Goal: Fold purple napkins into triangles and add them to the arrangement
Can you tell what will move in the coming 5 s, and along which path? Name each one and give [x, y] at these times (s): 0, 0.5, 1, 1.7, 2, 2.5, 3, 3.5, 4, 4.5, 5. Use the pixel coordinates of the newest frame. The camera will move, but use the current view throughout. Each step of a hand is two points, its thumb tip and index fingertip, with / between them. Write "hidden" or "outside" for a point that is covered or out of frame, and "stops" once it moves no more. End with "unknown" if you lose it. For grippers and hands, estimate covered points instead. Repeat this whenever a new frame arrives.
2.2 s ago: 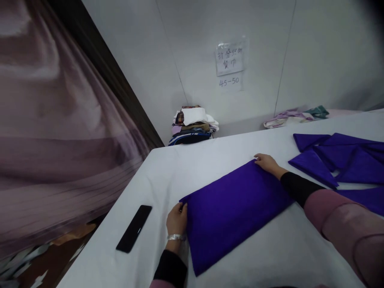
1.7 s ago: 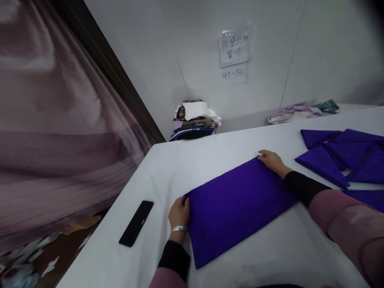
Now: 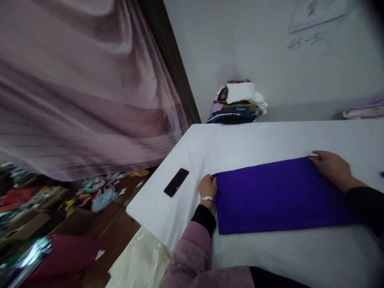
purple napkin: [277, 195] [273, 195] [273, 195] [274, 197] [275, 197] [277, 198] [287, 205] stops
left hand: [215, 178]/[214, 179] [249, 211]/[250, 195] [251, 211]/[249, 195] [234, 215]/[232, 200] [235, 215]/[233, 201] [235, 215]/[233, 201] [243, 214]/[241, 199] [255, 219]/[252, 202] [279, 232]/[269, 208] [233, 215]/[223, 198] [217, 181]/[205, 174]
right hand: [312, 158]/[313, 155] [248, 208]/[241, 192] [370, 211]/[372, 195] [340, 180]/[341, 183] [343, 180]/[339, 181] [349, 181]/[343, 184] [285, 194]/[282, 179] [331, 218]/[329, 197] [280, 238]/[272, 210] [283, 242]/[275, 212] [283, 242]/[275, 213]

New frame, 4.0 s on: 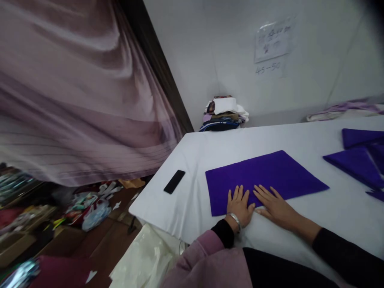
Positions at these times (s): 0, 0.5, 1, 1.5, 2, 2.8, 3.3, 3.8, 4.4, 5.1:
purple napkin: [258, 179] [258, 179] [258, 179] [258, 179] [258, 179] [258, 175] [264, 179] [267, 185] [302, 183] [303, 180]
left hand: [254, 205]/[248, 191] [221, 199]/[214, 188] [208, 176]/[199, 173] [230, 188]/[222, 177] [222, 184]/[218, 175] [215, 159]/[214, 158] [213, 195]/[214, 184] [209, 183]/[215, 175] [302, 200]/[309, 190] [262, 202]/[272, 196]
right hand: [257, 211]/[250, 192] [261, 215]/[254, 194] [260, 215]/[254, 195] [242, 179]/[239, 167] [290, 148]/[290, 146] [301, 163]/[301, 166] [263, 210]/[255, 194] [236, 204]/[231, 186] [329, 188]/[304, 185] [323, 198]/[324, 179]

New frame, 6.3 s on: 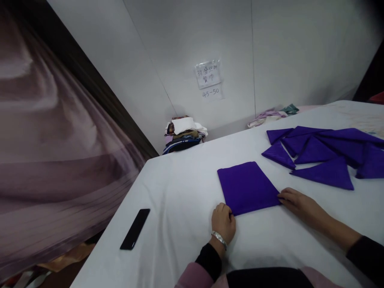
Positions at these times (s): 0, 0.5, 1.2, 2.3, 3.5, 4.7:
purple napkin: [247, 188] [248, 187] [246, 187] [247, 209] [225, 201] [221, 199]
left hand: [229, 216]/[232, 215] [233, 220]/[238, 214] [226, 211]/[230, 210] [229, 207]/[220, 194] [210, 186]/[208, 181] [202, 219]/[202, 227]
right hand: [280, 200]/[276, 199] [283, 204]/[275, 202] [275, 205]/[277, 212] [223, 183]/[220, 173] [258, 196]/[260, 200] [227, 222]/[221, 219]

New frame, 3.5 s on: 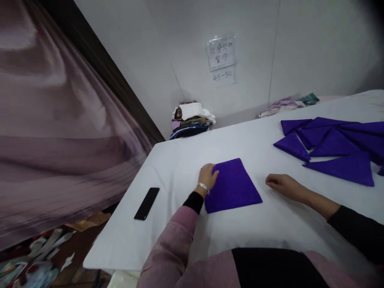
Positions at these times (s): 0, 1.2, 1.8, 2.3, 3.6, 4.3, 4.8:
left hand: [217, 172]/[216, 166] [208, 201]/[208, 207] [207, 202]/[208, 209] [206, 203]/[207, 210] [219, 200]/[213, 189] [214, 175]/[209, 168] [214, 173]/[208, 166]
right hand: [267, 184]/[268, 188] [232, 205]/[226, 202] [253, 205]/[245, 202] [253, 202]/[249, 202] [201, 174]/[199, 166] [215, 174]/[214, 164] [250, 162]/[248, 156]

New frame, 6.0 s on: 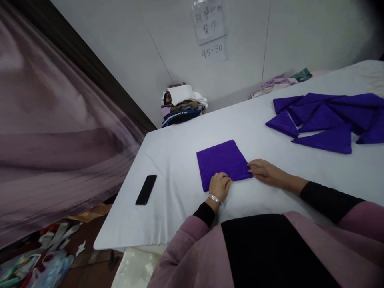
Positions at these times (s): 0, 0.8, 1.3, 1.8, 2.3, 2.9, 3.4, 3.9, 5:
purple napkin: [222, 163] [241, 176] [233, 174] [232, 172] [232, 173] [231, 172] [230, 173] [230, 173] [236, 170]
left hand: [231, 181]/[233, 181] [236, 205]/[233, 193] [219, 190]/[212, 179] [214, 191]/[210, 181] [210, 195]/[208, 185] [209, 196]/[209, 187] [210, 196]/[209, 191] [205, 198]/[209, 196] [238, 172]/[231, 161]

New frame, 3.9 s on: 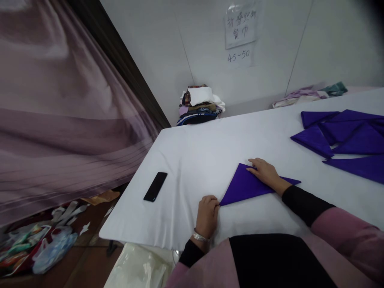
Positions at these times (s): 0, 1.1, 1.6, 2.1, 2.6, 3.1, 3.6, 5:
purple napkin: [247, 184] [254, 182] [254, 182] [254, 182] [254, 182] [254, 182] [255, 181] [262, 185]
left hand: [217, 207]/[222, 205] [255, 185]/[248, 171] [256, 186]/[247, 171] [253, 188]/[246, 170] [209, 207]/[206, 197] [217, 209]/[221, 208] [256, 194]/[245, 175] [254, 214]/[265, 204]
right hand: [248, 168]/[247, 162] [254, 180]/[250, 166] [275, 170]/[273, 156] [244, 185]/[240, 168] [244, 188]/[240, 170] [244, 189]/[239, 171] [243, 187]/[239, 171] [265, 221]/[253, 200]

